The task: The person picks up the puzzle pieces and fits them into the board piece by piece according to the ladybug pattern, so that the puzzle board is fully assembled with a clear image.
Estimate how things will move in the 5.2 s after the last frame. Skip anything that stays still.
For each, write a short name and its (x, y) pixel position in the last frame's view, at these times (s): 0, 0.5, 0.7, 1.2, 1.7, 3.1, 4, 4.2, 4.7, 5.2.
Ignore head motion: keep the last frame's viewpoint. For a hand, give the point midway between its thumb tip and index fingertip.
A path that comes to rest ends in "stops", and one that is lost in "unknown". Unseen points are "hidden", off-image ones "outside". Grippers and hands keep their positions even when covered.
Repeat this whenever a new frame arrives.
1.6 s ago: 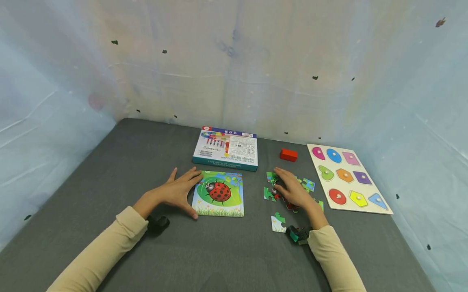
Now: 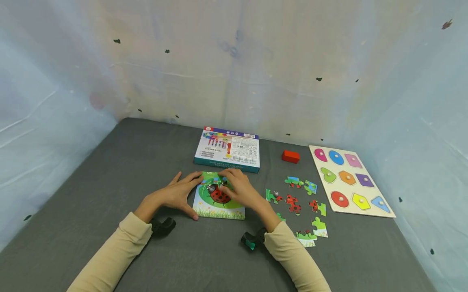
blue and green edge puzzle piece: (293, 182) (293, 182) (293, 182) (293, 182) (293, 182) (292, 181) (261, 173) (241, 175) (222, 179) (220, 181)
left hand: (199, 196) (198, 196) (199, 197) (202, 198) (207, 199) (207, 203) stops
right hand: (215, 182) (205, 185) (203, 185) (203, 184) (219, 176) (287, 182) (255, 176) (236, 176) (215, 181) (213, 183)

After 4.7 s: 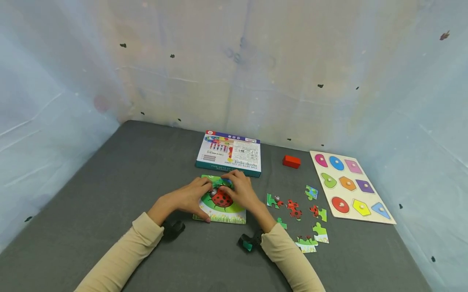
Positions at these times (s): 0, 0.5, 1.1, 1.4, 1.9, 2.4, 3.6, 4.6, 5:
blue corner puzzle piece: (312, 192) (312, 192) (312, 192) (312, 192) (312, 192) (312, 192) (311, 192) (264, 181) (237, 186)
left hand: (209, 208) (210, 207) (213, 204) (216, 204) (218, 207) (220, 207) stops
right hand: (217, 184) (214, 186) (217, 188) (222, 196) (223, 197) (235, 189) (307, 193) (258, 182) (232, 189)

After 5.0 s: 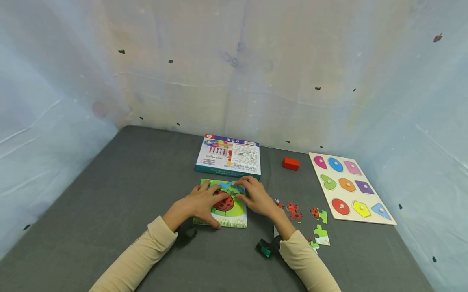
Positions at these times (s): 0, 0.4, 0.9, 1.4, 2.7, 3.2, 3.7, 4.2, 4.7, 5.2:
green puzzle piece with ladybug head: (277, 202) (277, 202) (277, 202) (277, 202) (274, 203) (274, 203) (253, 195) (216, 197) (208, 199) (207, 198)
left hand: (223, 212) (223, 212) (223, 212) (211, 207) (201, 206) (201, 206) (201, 206) (201, 206) stops
right hand: (232, 192) (229, 195) (229, 196) (227, 200) (272, 205) (270, 205) (249, 198) (215, 201) (203, 202) (206, 201)

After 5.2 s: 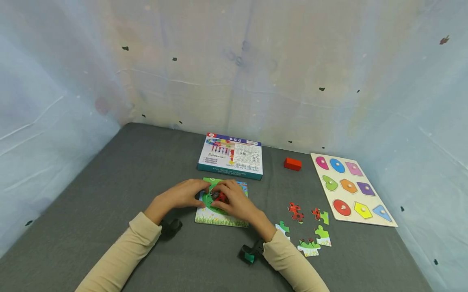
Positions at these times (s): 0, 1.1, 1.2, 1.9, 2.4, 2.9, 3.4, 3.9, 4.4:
right hand: (208, 200) (211, 202) (211, 202) (212, 203) (211, 199) (221, 194) (270, 195) (291, 207) (293, 214)

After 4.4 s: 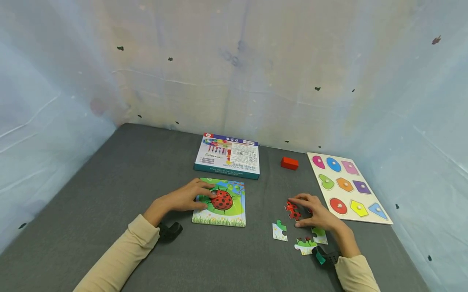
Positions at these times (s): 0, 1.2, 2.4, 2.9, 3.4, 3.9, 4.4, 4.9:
red black-spotted puzzle piece: (293, 211) (295, 212) (252, 196) (222, 198) stops
left hand: (208, 204) (209, 208) (209, 208) (209, 209) (209, 210) (210, 210) (212, 209) (217, 214)
right hand: (290, 213) (292, 213) (244, 197) (217, 198) (214, 198) (216, 194) (219, 200) (219, 200)

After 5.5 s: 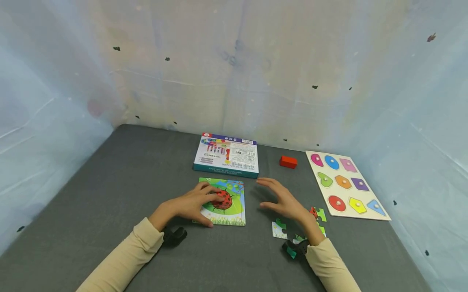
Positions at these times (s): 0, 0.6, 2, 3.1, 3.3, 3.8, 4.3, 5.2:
red and green edge puzzle piece: (318, 213) (317, 213) (303, 204) (234, 199) stops
right hand: (256, 195) (312, 210) (298, 206) (226, 203) (225, 203) (226, 203) (230, 197) (232, 196)

